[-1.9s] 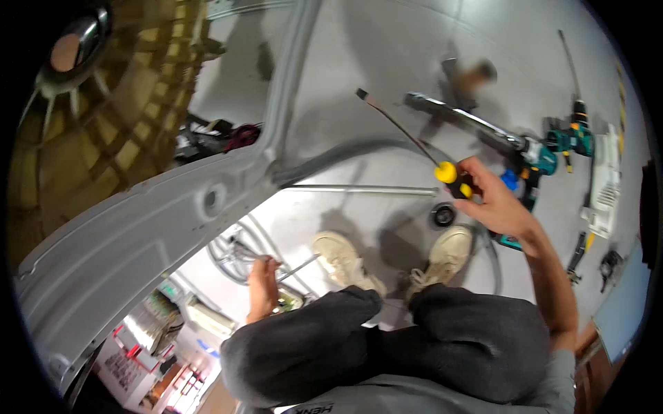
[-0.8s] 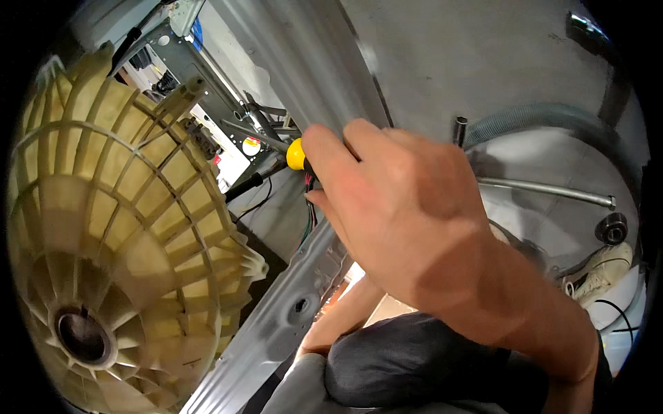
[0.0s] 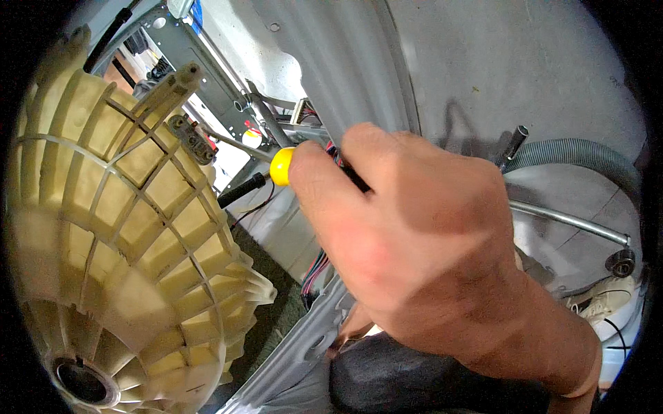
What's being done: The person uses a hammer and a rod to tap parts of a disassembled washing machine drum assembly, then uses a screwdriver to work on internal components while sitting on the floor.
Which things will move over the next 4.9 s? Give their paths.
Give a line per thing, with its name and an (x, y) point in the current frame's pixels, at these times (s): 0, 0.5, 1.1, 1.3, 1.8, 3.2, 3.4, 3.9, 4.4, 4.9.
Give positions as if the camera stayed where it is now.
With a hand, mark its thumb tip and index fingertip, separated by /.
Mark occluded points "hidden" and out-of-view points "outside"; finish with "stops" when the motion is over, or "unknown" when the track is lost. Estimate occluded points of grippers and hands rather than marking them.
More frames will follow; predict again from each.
yellow and black screwdriver: (282, 166) (401, 184) hidden (644, 202) hidden hidden hidden hidden hidden hidden
steel T-handle socket wrench: (513, 148) (501, 183) (472, 248) (466, 264) (472, 284) (391, 204) (381, 195) (365, 173) (358, 181) (342, 154)
left hand: (477, 203)/(471, 204) (482, 206)/(478, 199) (479, 258)/(480, 264) (474, 275)/(476, 278) (477, 276)/(493, 283) (314, 169)/(322, 142) (292, 175)/(306, 141) (273, 164)/(288, 132) (272, 169)/(286, 143) (274, 157)/(316, 125)
right hand: (320, 215)/(304, 158) (515, 294)/(532, 221) unknown

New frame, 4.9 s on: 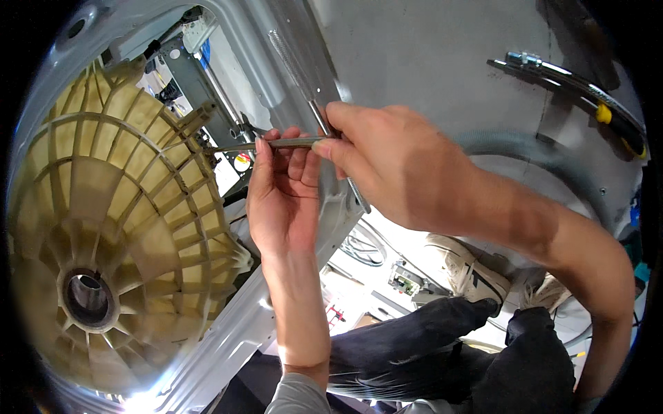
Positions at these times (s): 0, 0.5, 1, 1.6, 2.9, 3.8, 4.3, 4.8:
steel T-handle socket wrench: (278, 144) (271, 141) (268, 122) (269, 124) (273, 120) (280, 110) (275, 120) (277, 126)
wooden-handled hammer: hidden hidden (578, 46) (549, 205) (436, 163) (517, 174) (411, 165) (409, 196)
left hand: (252, 151)/(273, 136) (257, 145)/(272, 134) (247, 129)/(259, 121) (241, 132)/(253, 125) (243, 128)/(255, 123) (255, 123)/(268, 122) (242, 129)/(256, 122) (233, 145)/(240, 132)

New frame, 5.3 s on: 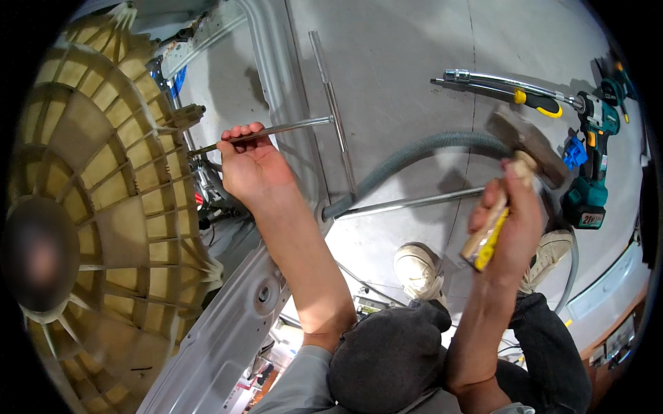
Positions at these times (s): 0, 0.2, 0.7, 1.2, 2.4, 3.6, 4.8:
steel T-handle socket wrench: (267, 131) (270, 127) (264, 128) (263, 128) (253, 130) (255, 140) (266, 131)
wooden-handled hammer: (520, 169) (409, 142) (519, 152) (540, 152) (504, 154) (452, 157) (399, 133)
right hand: (506, 168)/(489, 164) (400, 157)/(388, 159) (515, 152)/(501, 156) (541, 157)/(524, 148) (499, 164)/(490, 163) (448, 165)/(435, 163) (391, 144)/(389, 154)

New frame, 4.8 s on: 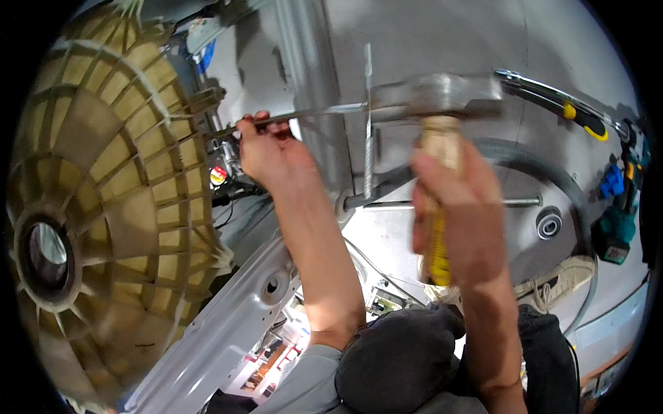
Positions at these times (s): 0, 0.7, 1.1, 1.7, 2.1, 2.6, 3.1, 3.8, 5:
steel T-handle socket wrench: (292, 115) (328, 108) (432, 190) (371, 285) (325, 325) (326, 322) (327, 315) (325, 315) (349, 297)
wooden-handled hammer: (441, 137) (580, 180) (572, 134) (559, 151) stops
left hand: (237, 124)/(249, 119) (261, 125)/(281, 119) (433, 185)/(445, 184) (377, 291)/(386, 284) (325, 329)/(330, 325) (327, 321)/(335, 320) (326, 316)/(333, 313) (323, 315)/(331, 312) (346, 298)/(360, 295)
right hand: (433, 153)/(428, 161) (574, 196)/(563, 184) (566, 146)/(559, 146) (287, 124)/(283, 118) (211, 121)/(206, 120) (205, 125)/(203, 122) (207, 128)/(207, 127) (199, 131)/(198, 129) (294, 81)/(316, 73)

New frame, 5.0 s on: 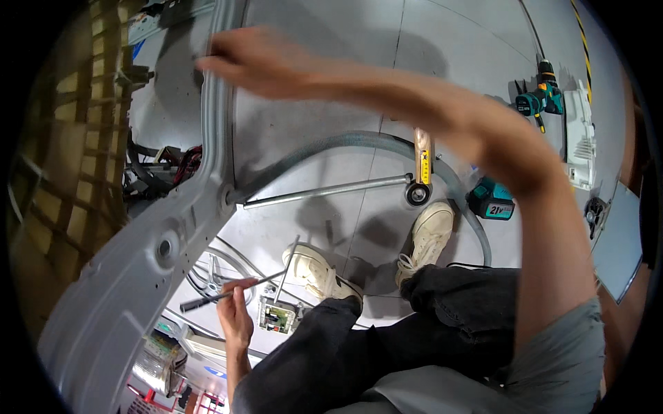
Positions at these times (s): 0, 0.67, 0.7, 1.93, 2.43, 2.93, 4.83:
yellow and black screwdriver: hidden (429, 108) (428, 106) (179, 92) (216, 98) (228, 130) (212, 111)
steel T-handle socket wrench: (240, 289) (314, 220) (320, 218) (319, 193) stops
left hand: (238, 285)/(251, 284) (309, 209)/(323, 217) (312, 207)/(326, 215) (225, 107)/(226, 98) unknown
right hand: (215, 68)/(230, 68) (384, 100)/(386, 104) (381, 100)/(384, 104) (124, 98)/(159, 94) (229, 113)/(220, 104) (238, 133)/(220, 124) (225, 119)/(219, 105)

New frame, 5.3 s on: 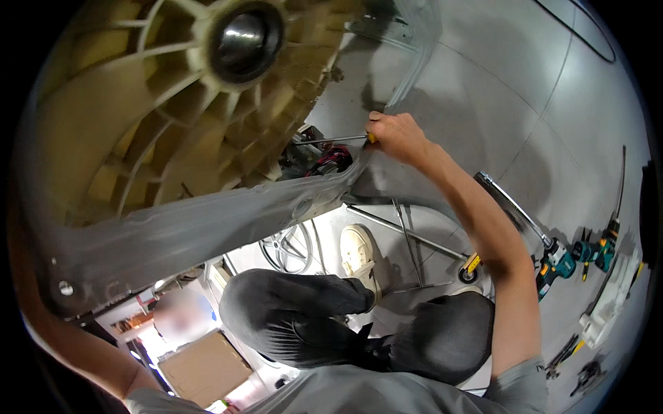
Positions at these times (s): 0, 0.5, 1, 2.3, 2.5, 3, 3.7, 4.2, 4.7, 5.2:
yellow and black screwdriver: (370, 137) (399, 156) hidden (345, 113) (346, 108) (353, 118) (348, 108) (461, 152) (501, 141) (504, 139)
wooden-handled hammer: (476, 259) (476, 259) (476, 259) (476, 259) (476, 259) (476, 259) (476, 259) (476, 259) (476, 259) (491, 235)
right hand: (375, 146)/(377, 135) (414, 169)/(408, 147) (358, 180)/(356, 164) (351, 150)/(348, 149) (353, 149)/(349, 148) (361, 148)/(357, 145) (354, 145)/(353, 139) (462, 173)/(468, 152) (505, 150)/(508, 140) (493, 243)/(496, 246)

